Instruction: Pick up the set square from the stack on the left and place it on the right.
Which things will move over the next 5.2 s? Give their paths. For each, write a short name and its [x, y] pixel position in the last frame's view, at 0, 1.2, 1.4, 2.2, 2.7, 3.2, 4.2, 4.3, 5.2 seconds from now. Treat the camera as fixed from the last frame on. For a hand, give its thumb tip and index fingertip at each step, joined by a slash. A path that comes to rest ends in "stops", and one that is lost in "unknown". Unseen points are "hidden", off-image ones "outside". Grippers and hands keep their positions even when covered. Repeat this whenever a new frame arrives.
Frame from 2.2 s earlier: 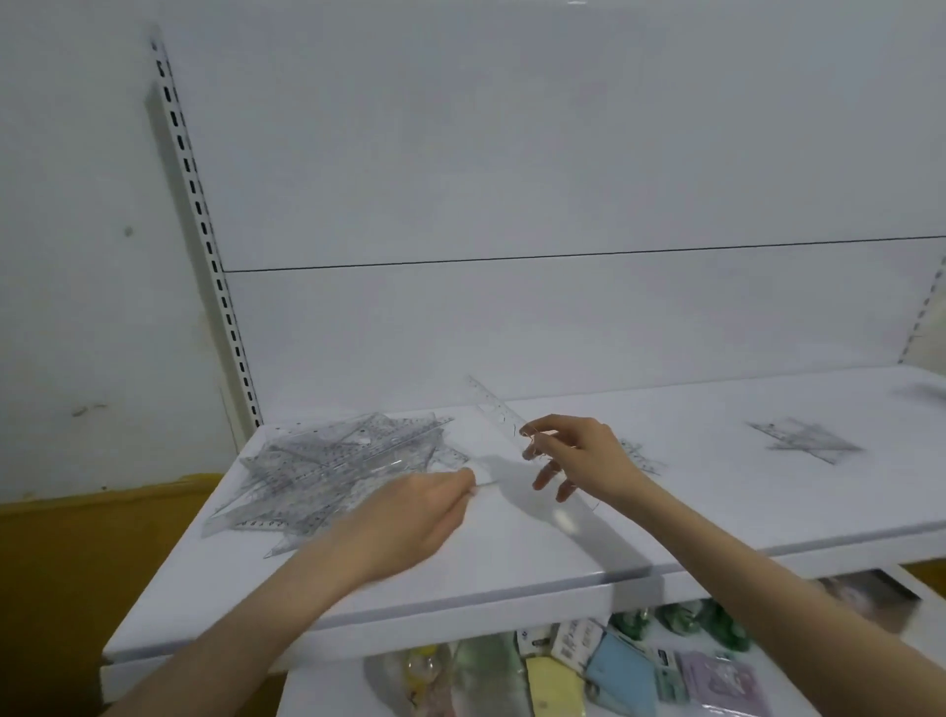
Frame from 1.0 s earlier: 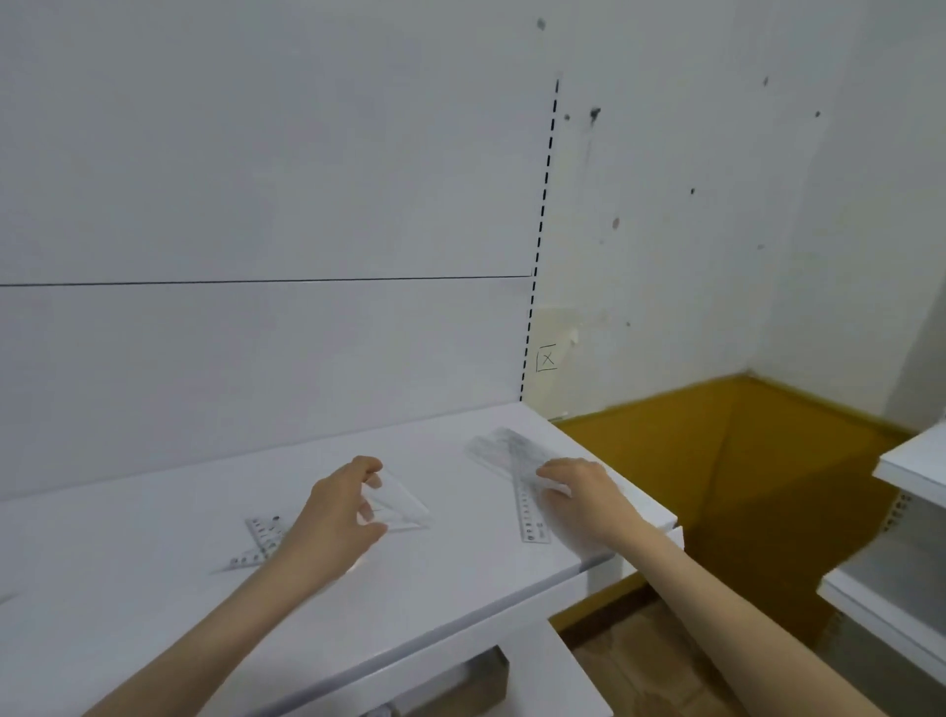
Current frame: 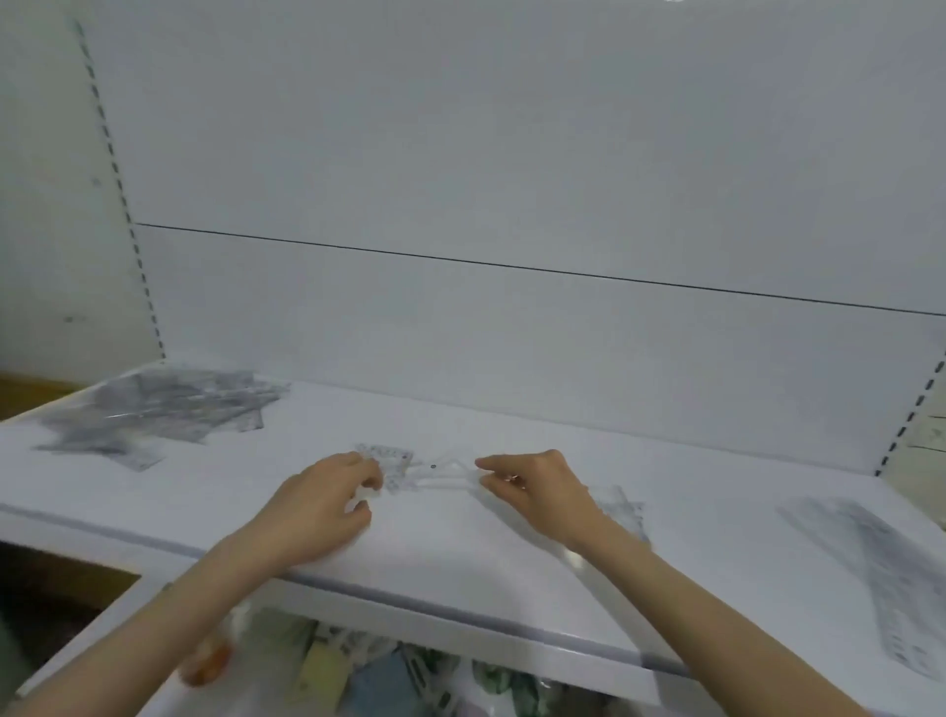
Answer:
clear straight ruler: hidden [115, 418] [114, 415] [195, 391] [199, 368] [289, 372] [834, 521] hidden hidden
clear ruler with bold numbers: hidden hidden hidden [145, 435] [142, 411] [167, 363] [661, 489] [695, 519] hidden
left hand: [370, 496]/[382, 480] [6, 415]/[44, 393] [24, 407]/[59, 394] [92, 436]/[117, 415] [78, 414]/[101, 378] [112, 397]/[117, 376] [595, 485]/[616, 466] [618, 502]/[640, 486] [581, 469]/[595, 451]
right hand: [488, 474]/[481, 458] [155, 424]/[159, 406] [152, 419]/[143, 405] [233, 402]/[217, 398] [238, 390]/[219, 391] [295, 405]/[305, 380] [793, 502]/[799, 478] [734, 527]/[737, 468] [839, 511]/[840, 494]

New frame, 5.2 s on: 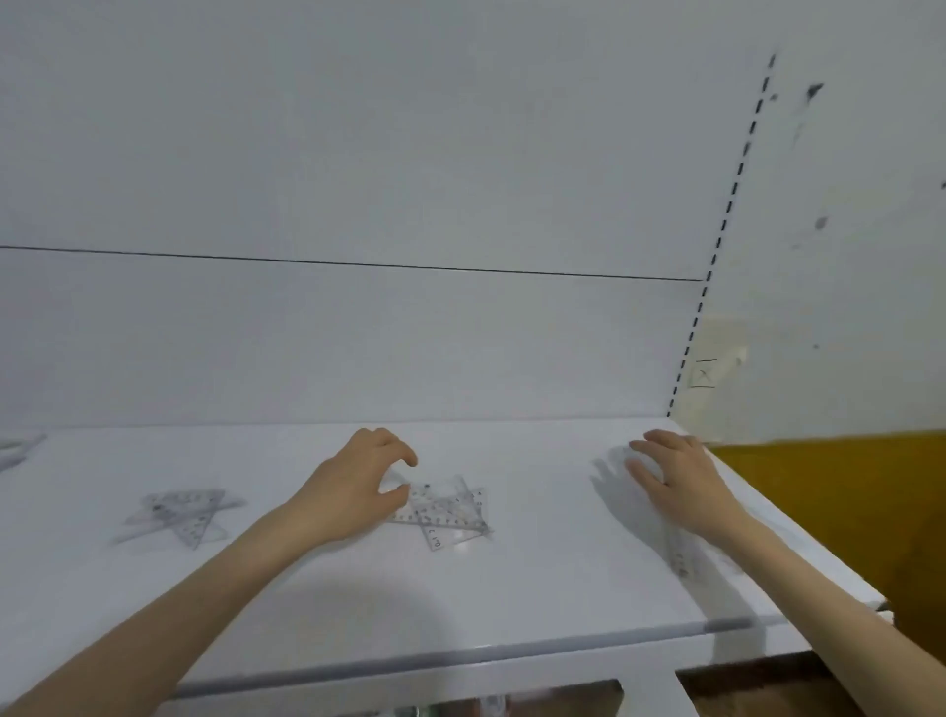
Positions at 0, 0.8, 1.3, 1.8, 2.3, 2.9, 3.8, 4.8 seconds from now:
clear straight ruler: hidden hidden outside outside outside [82, 481] [623, 475] hidden
clear straight ruler: hidden hidden hidden outside outside outside [494, 476] hidden
left hand: [407, 479]/[420, 457] outside outside outside outside outside [453, 508]/[465, 479] [471, 476]/[476, 456]
right hand: [631, 461]/[632, 446] outside outside outside outside [91, 489]/[137, 456] [608, 485]/[613, 445] [650, 463]/[647, 453]

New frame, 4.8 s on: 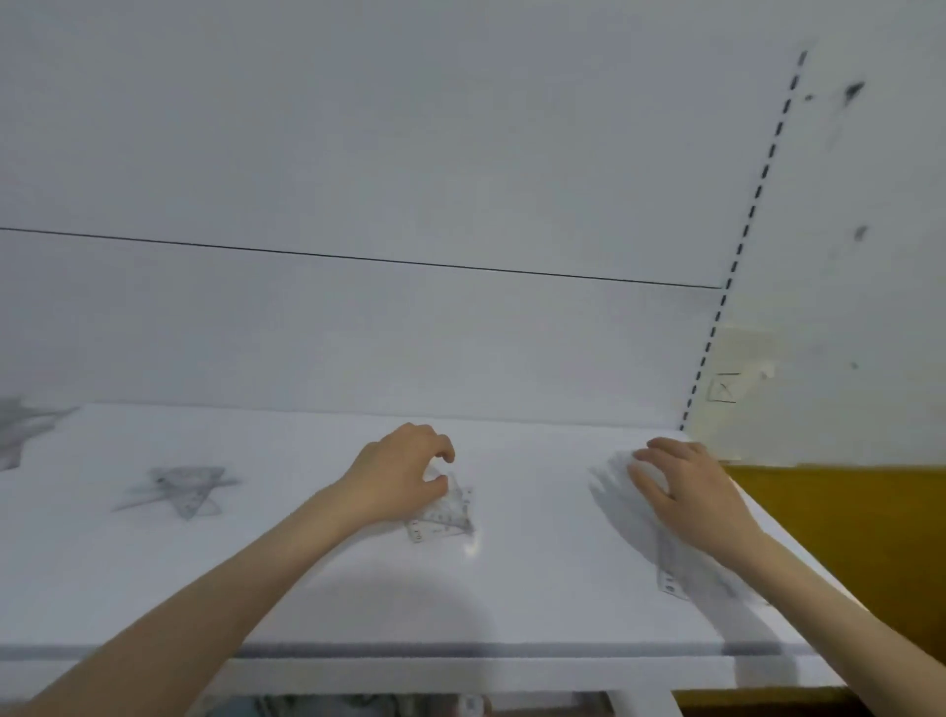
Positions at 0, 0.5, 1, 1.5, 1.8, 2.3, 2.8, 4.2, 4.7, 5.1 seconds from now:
clear straight ruler: hidden hidden hidden outside outside outside [118, 441] hidden hidden hidden
clear straight ruler: hidden hidden hidden hidden hidden outside outside [650, 502] hidden hidden
left hand: [447, 466]/[456, 447] outside outside outside outside outside outside [488, 459]/[500, 433] [364, 438]/[373, 419] outside
right hand: [636, 469]/[637, 458] [145, 450]/[134, 442] outside outside outside outside [155, 459]/[143, 465] [674, 510]/[684, 533] [554, 442]/[549, 439] [53, 467]/[40, 467]

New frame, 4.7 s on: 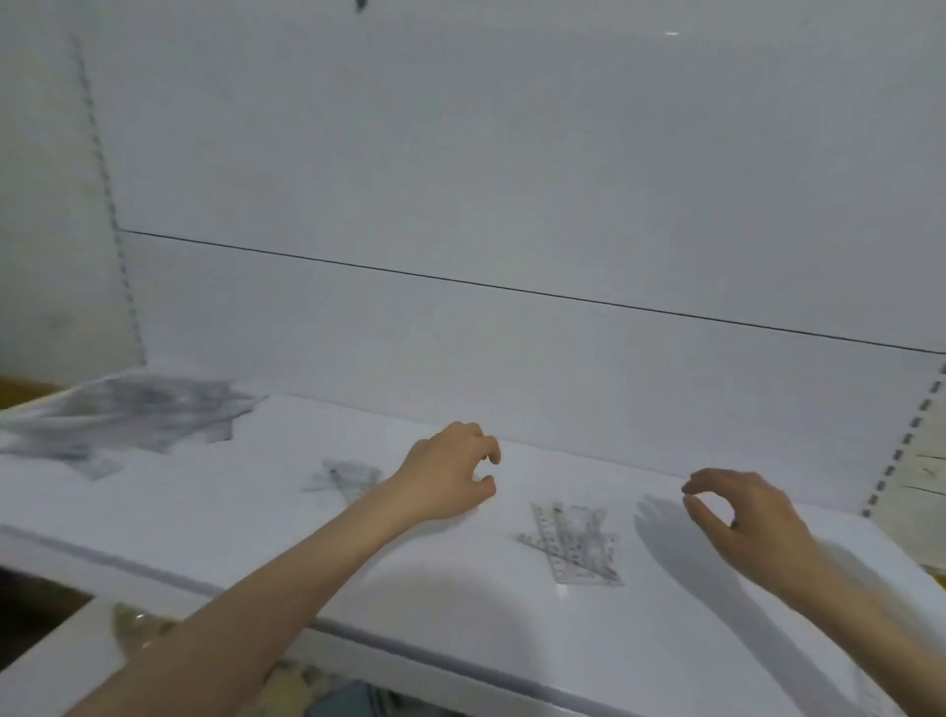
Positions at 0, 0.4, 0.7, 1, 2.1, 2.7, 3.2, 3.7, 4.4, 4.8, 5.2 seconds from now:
clear set square: hidden hidden hidden hidden [142, 396] [565, 500] [517, 523] [508, 525] hidden hidden hidden
clear set square: hidden hidden hidden hidden [102, 348] [430, 420] [392, 468] [471, 469] hidden hidden hidden
left hand: [494, 467]/[501, 449] [50, 475]/[65, 457] outside outside [84, 361]/[92, 367] [408, 425]/[403, 439] [371, 481]/[358, 481] [457, 472]/[473, 451] [215, 441]/[227, 432] outside outside
right hand: [689, 502]/[683, 498] [239, 451]/[229, 450] [19, 418]/[49, 407] outside/[20, 420] [202, 358]/[200, 357] [573, 453]/[565, 444] [506, 492]/[505, 482] [525, 490]/[505, 475] [363, 451]/[337, 445] [26, 456]/[64, 412] [31, 450]/[74, 455]

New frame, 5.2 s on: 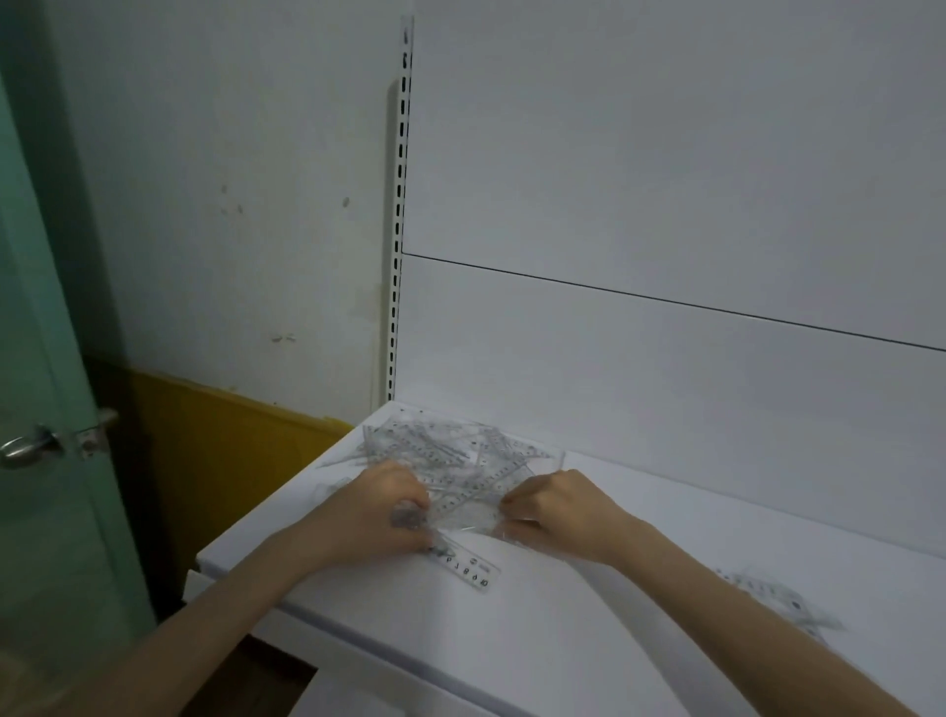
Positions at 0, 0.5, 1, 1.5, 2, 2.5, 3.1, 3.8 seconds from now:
clear straight ruler: [480, 517] [541, 475] [633, 435] outside outside hidden hidden hidden
clear ruler with bold numbers: hidden [475, 487] [525, 441] outside outside outside hidden hidden
left hand: [443, 537]/[425, 517] [432, 512]/[436, 478] [474, 476]/[476, 450] outside outside outside outside [437, 523]/[443, 506]
right hand: [502, 521]/[520, 524] [588, 486]/[588, 496] [681, 478]/[653, 454] outside outside outside outside [556, 534]/[543, 483]

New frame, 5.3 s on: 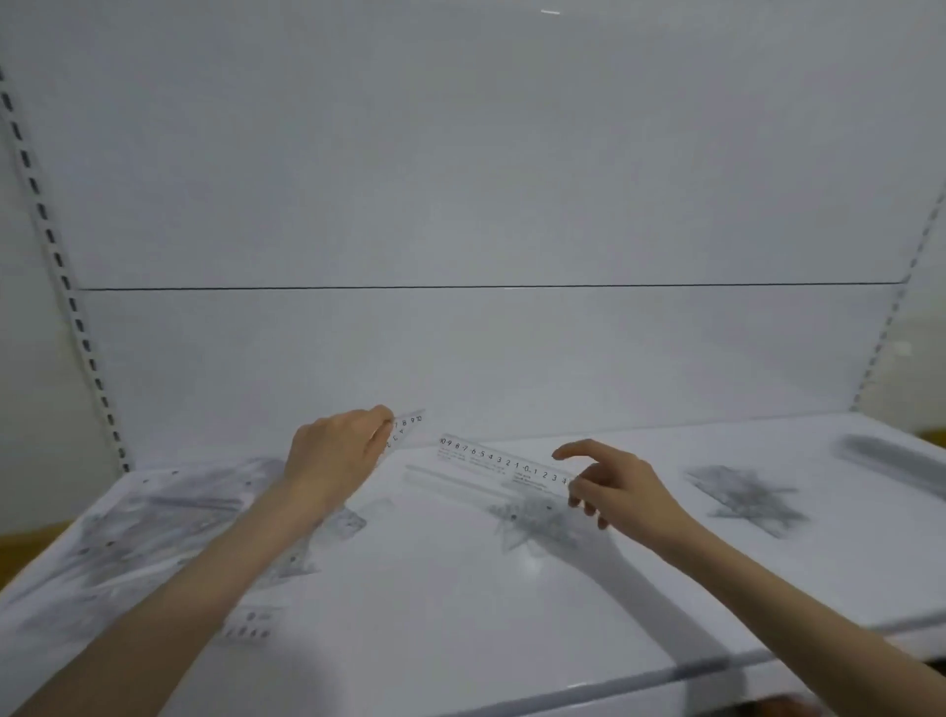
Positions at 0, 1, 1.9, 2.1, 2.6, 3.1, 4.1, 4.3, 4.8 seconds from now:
clear ruler with bold numbers: [508, 467] outside hidden hidden hidden hidden hidden hidden hidden
clear set square with bold numbers: [396, 432] [832, 460] [820, 500] hidden hidden hidden hidden hidden hidden
small clear set square: hidden hidden hidden hidden hidden hidden [443, 464] [505, 458] [573, 521]
clear set square: hidden hidden hidden hidden hidden hidden [287, 474] [355, 476] [459, 504]
left hand: [385, 415]/[385, 416] [842, 473]/[836, 436] [693, 480]/[684, 442] [648, 466]/[639, 436] [254, 528]/[262, 495] [267, 549]/[260, 533] [306, 474]/[303, 477] [360, 457]/[359, 457] [469, 467]/[479, 458]
right hand: [574, 488]/[553, 467] outside [876, 509]/[852, 501] [821, 461]/[775, 441] [375, 556]/[350, 491] [346, 560]/[345, 567] [493, 439]/[489, 445] [545, 442]/[548, 448] [604, 531]/[596, 524]

